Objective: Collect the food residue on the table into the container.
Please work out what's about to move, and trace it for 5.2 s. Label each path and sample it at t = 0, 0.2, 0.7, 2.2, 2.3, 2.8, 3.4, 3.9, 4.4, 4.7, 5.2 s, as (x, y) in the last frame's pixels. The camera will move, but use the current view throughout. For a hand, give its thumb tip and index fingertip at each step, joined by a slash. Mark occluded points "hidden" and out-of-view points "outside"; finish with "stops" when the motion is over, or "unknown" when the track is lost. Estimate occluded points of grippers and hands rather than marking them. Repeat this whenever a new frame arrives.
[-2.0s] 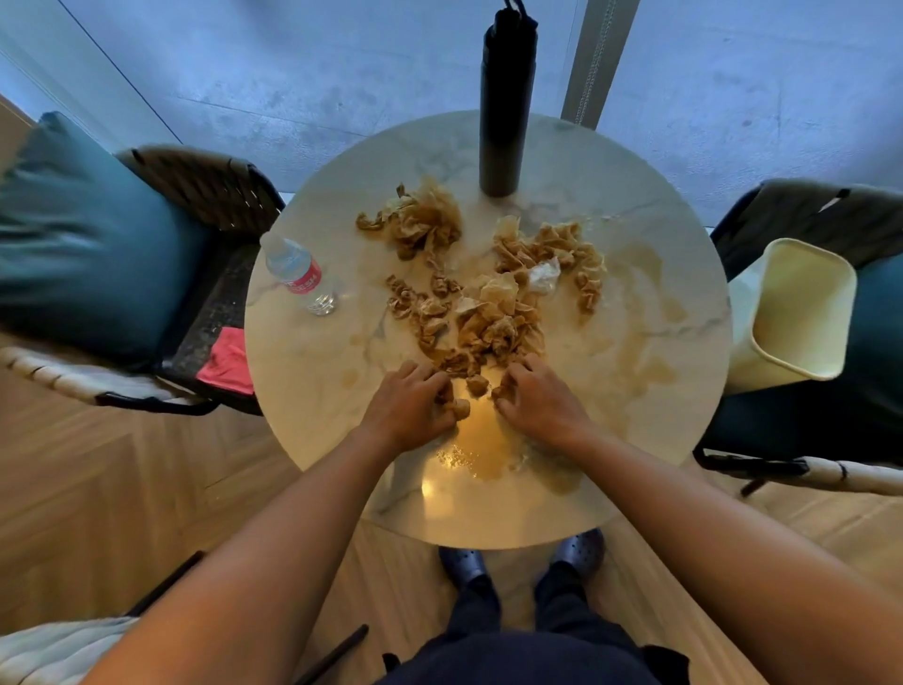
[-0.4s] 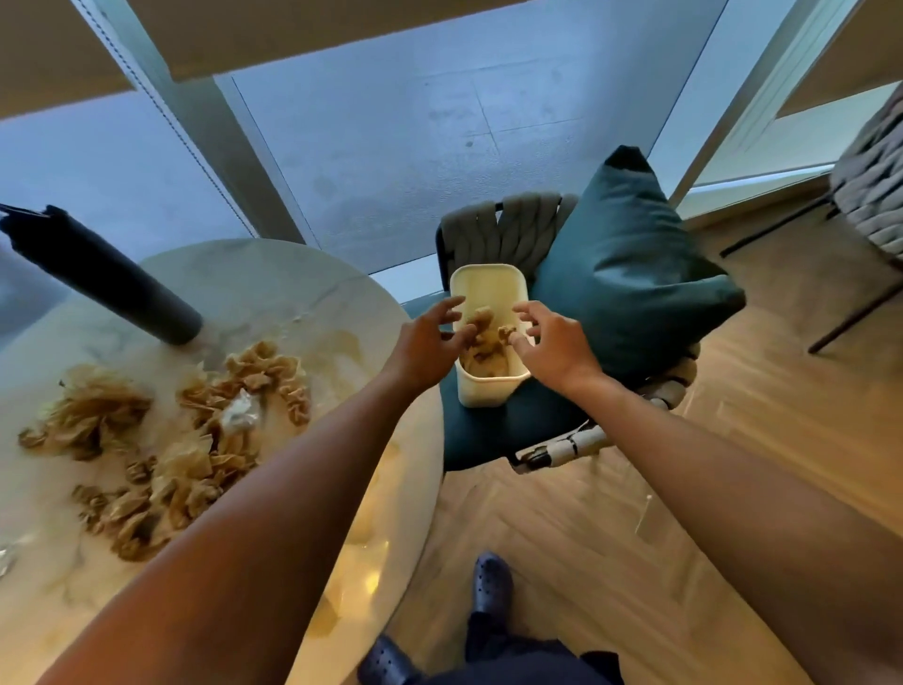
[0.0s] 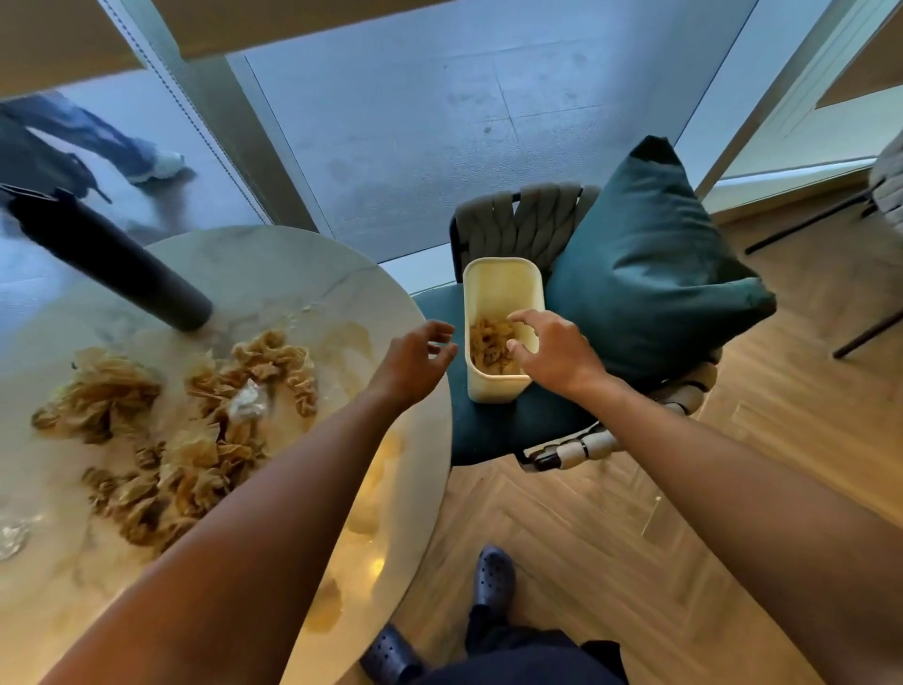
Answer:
small brown food scrap: hidden hidden hidden (196, 570) (196, 573) (196, 553) (338, 471) (459, 368) hidden hidden hidden
small brown food scrap: hidden hidden hidden (250, 528) (249, 528) (271, 516) (409, 462) (524, 358) hidden hidden hidden
left hand: (455, 344)/(452, 329) (424, 365)/(422, 351) (329, 448)/(330, 435) (204, 574)/(198, 564) (204, 579)/(195, 570) (208, 568)/(194, 550) (343, 476)/(340, 463) (465, 368)/(461, 357) (459, 356)/(454, 335) (399, 398)/(399, 387) (265, 490)/(264, 474)
right hand: (509, 342)/(510, 316) (488, 354)/(489, 333) (400, 425)/(400, 401) (255, 540)/(248, 532) (253, 537)/(252, 534) (278, 522)/(267, 520) (409, 470)/(403, 463) (519, 356)/(517, 356) (501, 347)/(500, 332) (452, 386)/(452, 378) (328, 464)/(328, 450)

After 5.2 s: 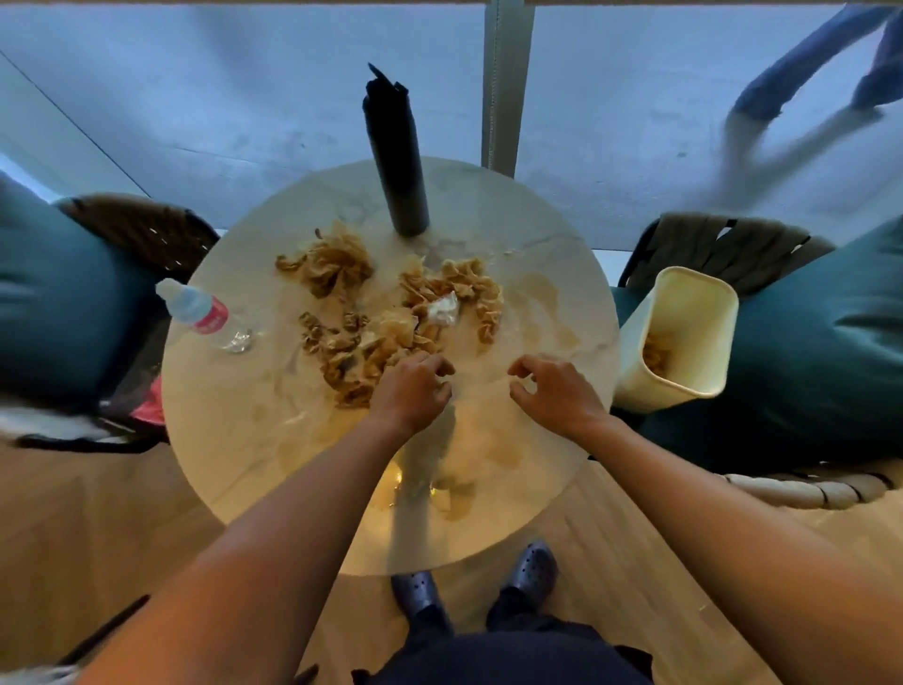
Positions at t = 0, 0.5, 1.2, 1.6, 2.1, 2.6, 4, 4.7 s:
twisted brown food scrap: hidden (354, 396) (343, 407) (342, 421) (349, 430) (331, 409) (658, 354) hidden
small brown food scrap: hidden hidden (367, 402) (370, 410) (384, 420) (401, 408) (718, 396) hidden
left hand: (449, 383)/(450, 371) (348, 402)/(344, 373) (339, 430)/(344, 389) (343, 445)/(341, 425) (344, 444)/(342, 425) (332, 424)/(321, 412) (670, 363)/(671, 350) (690, 342)/(695, 322)
right hand: (511, 384)/(510, 374) (420, 404)/(421, 396) (377, 422)/(368, 391) (374, 425)/(376, 404) (384, 431)/(380, 413) (403, 420)/(397, 415) (710, 399)/(702, 392) (729, 353)/(733, 336)

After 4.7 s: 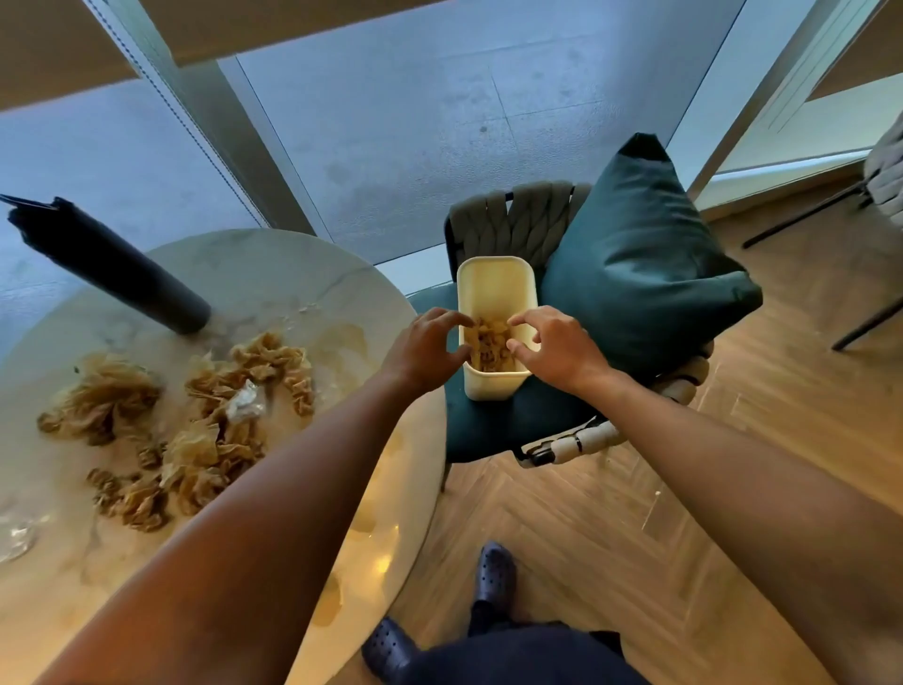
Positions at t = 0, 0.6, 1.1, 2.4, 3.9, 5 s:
curled brown food strip: (107, 490) (107, 490) (107, 490) (107, 490) (100, 484) (384, 407)
crumpled brown food lump: (142, 504) (142, 504) (142, 504) (142, 504) (167, 472) (455, 408)
left hand: (473, 346)/(474, 323) (360, 421)/(361, 402) (239, 518)/(241, 501) (94, 546)/(97, 529) (76, 505)/(80, 488) (371, 406)/(375, 388)
right hand: (510, 341)/(511, 322) (402, 403)/(405, 382) (287, 491)/(288, 465) (118, 514)/(118, 501) (150, 493)/(146, 472) (443, 421)/(449, 404)

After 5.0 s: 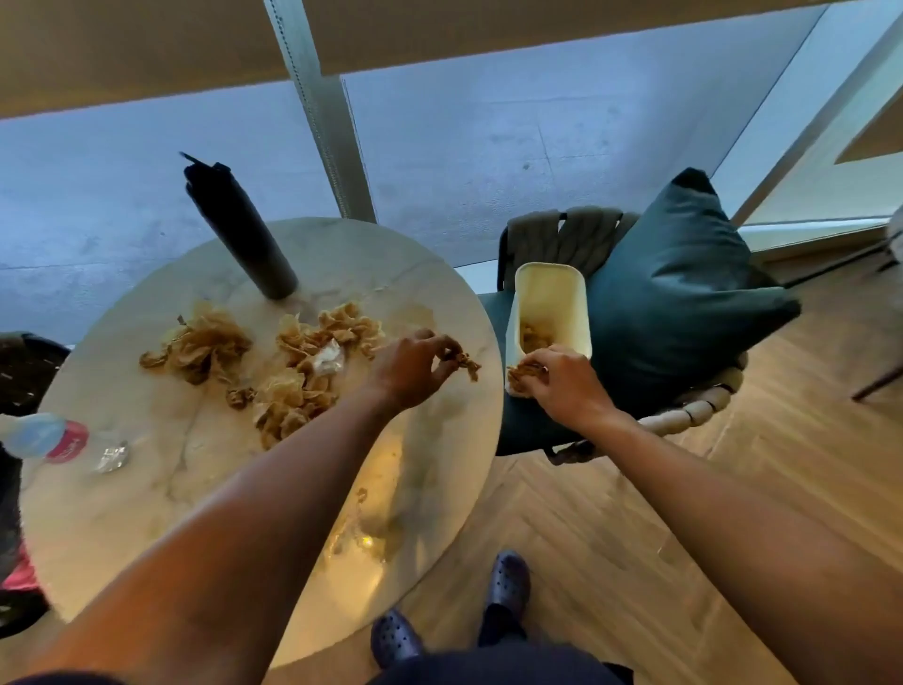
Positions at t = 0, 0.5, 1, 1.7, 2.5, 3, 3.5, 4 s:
curled brown food strip: (466, 364) (547, 304) hidden hidden hidden hidden hidden hidden
crumpled brown food lump: (525, 374) (588, 310) hidden hidden hidden hidden hidden hidden
crumpled white tissue: (329, 359) (329, 359) (329, 359) (329, 359) (329, 359) (331, 357) (356, 387) (363, 373)
ruffled brown food strip: (372, 346) (372, 346) (372, 346) (372, 346) (372, 346) (376, 360) (378, 385) (415, 376)
left hand: (457, 359)/(459, 347) (546, 303)/(548, 289) (534, 309)/(529, 289) (410, 373)/(406, 359) (301, 388)/(298, 373) (315, 355)/(321, 335) (351, 387)/(345, 371) (367, 371)/(365, 352)
right hand: (518, 380)/(521, 368) (585, 315)/(591, 301) (565, 313)/(576, 292) (439, 367)/(448, 353) (372, 380)/(373, 361) (379, 366)/(374, 347) (374, 378)/(376, 374) (409, 373)/(409, 362)

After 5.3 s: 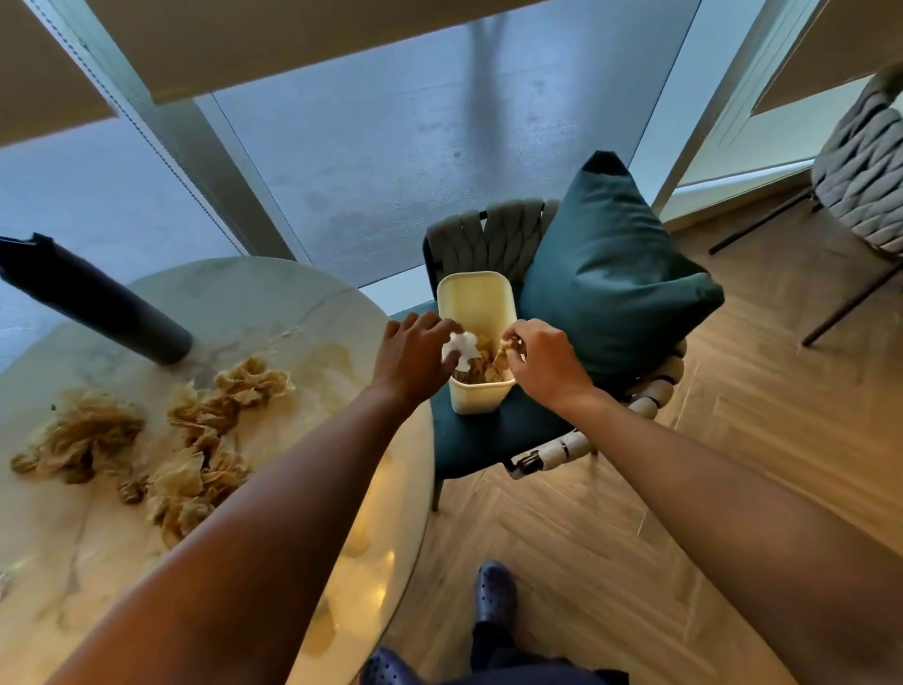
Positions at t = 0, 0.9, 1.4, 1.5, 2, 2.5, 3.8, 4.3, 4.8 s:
crumpled brown food lump: (236, 386) (236, 386) (236, 386) (236, 386) (236, 386) (230, 398) (298, 402) (407, 379) (456, 344)
pale tan food scrap: (271, 381) (271, 381) (271, 381) (271, 381) (271, 381) (252, 381) (358, 394) (463, 368) (486, 364)
left hand: (459, 350)/(457, 325) (339, 393)/(338, 382) (244, 442)/(246, 429) (233, 448)/(234, 434) (218, 430)/(220, 415) (239, 417)/(239, 391) (288, 414)/(284, 393) (408, 386)/(402, 377) (461, 346)/(455, 319)
right hand: (511, 350)/(506, 341) (390, 371)/(392, 347) (301, 412)/(302, 384) (289, 414)/(289, 386) (267, 404)/(250, 380) (272, 392)/(232, 366) (346, 397)/(350, 386) (471, 377)/(466, 374) (486, 343)/(479, 311)

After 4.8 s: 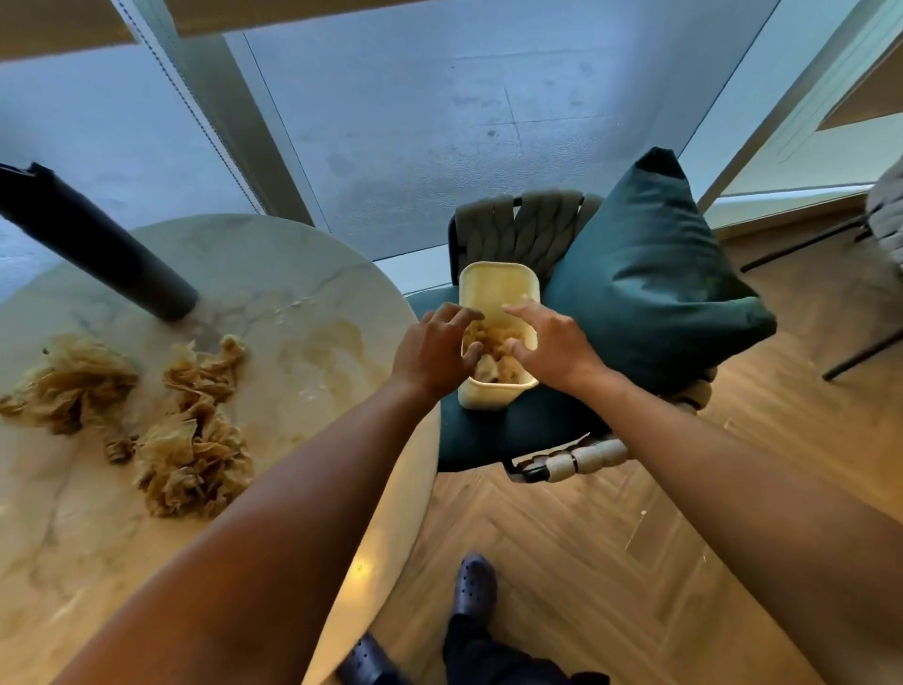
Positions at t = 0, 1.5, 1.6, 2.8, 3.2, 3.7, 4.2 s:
thin tan food scrap: hidden (116, 464) (116, 464) (107, 487) (55, 538) (38, 572) (90, 474)
crumpled brown food scrap: hidden hidden hidden (196, 462) (156, 481) (147, 480) (204, 458)
left hand: (483, 343)/(479, 314) (216, 470)/(211, 456) (201, 480)/(194, 460) (152, 530)/(136, 509) (97, 537)/(84, 523) (77, 564)/(82, 542) (116, 507)/(114, 490)
right hand: (510, 344)/(505, 307) (281, 448)/(277, 422) (269, 457)/(264, 430) (200, 484)/(196, 458) (166, 501)/(120, 452) (157, 507)/(160, 490) (197, 462)/(190, 450)

